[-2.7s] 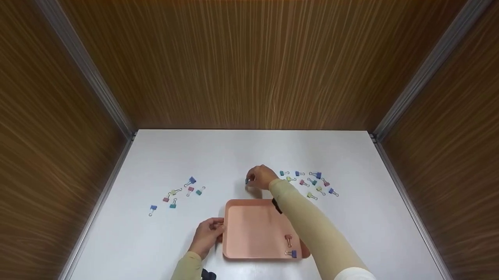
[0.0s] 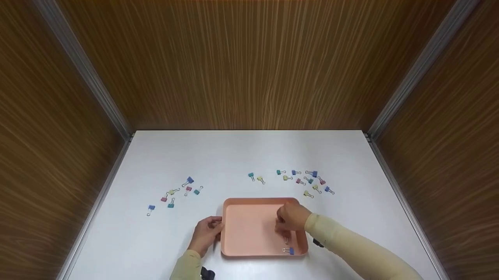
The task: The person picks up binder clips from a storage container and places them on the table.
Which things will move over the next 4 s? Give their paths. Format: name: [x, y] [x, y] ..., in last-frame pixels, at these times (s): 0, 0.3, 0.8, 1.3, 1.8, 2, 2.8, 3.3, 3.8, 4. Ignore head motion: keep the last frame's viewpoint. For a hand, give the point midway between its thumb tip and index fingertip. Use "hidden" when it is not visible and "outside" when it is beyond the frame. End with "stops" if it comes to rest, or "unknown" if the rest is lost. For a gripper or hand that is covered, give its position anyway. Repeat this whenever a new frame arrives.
pink binder clip: [286, 237] hidden hidden hidden hidden hidden [250, 222] [240, 215] [243, 196] [259, 186]
right hand: [282, 226] [286, 234] [285, 239] [271, 227] [269, 227] [265, 228] [251, 224] [242, 214] [245, 193] [259, 186]

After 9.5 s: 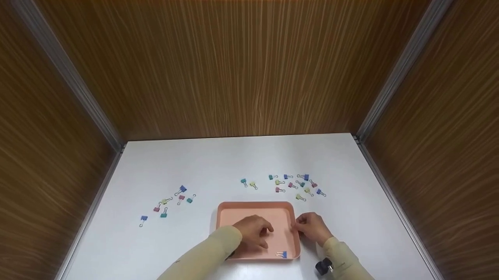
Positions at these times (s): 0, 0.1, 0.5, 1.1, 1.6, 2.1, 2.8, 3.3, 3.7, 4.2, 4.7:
blue binder clip: [284, 254] [284, 254] [284, 254] [284, 254] [287, 257] [288, 255] [280, 241] [274, 237] [272, 238] [268, 221] [236, 195]
left hand: [274, 237] [275, 242] [278, 253] [284, 257] [290, 253] [294, 254] [286, 239] [279, 235] [278, 237] [275, 218] [244, 193]

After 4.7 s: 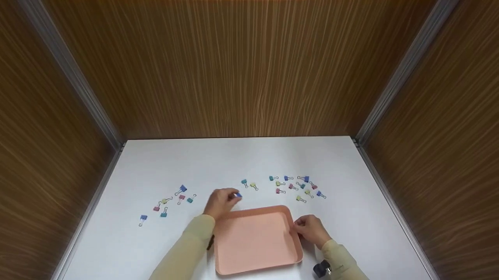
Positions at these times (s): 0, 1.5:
blue binder clip: [238, 195] [179, 208]
left hand: [245, 194] [184, 204]

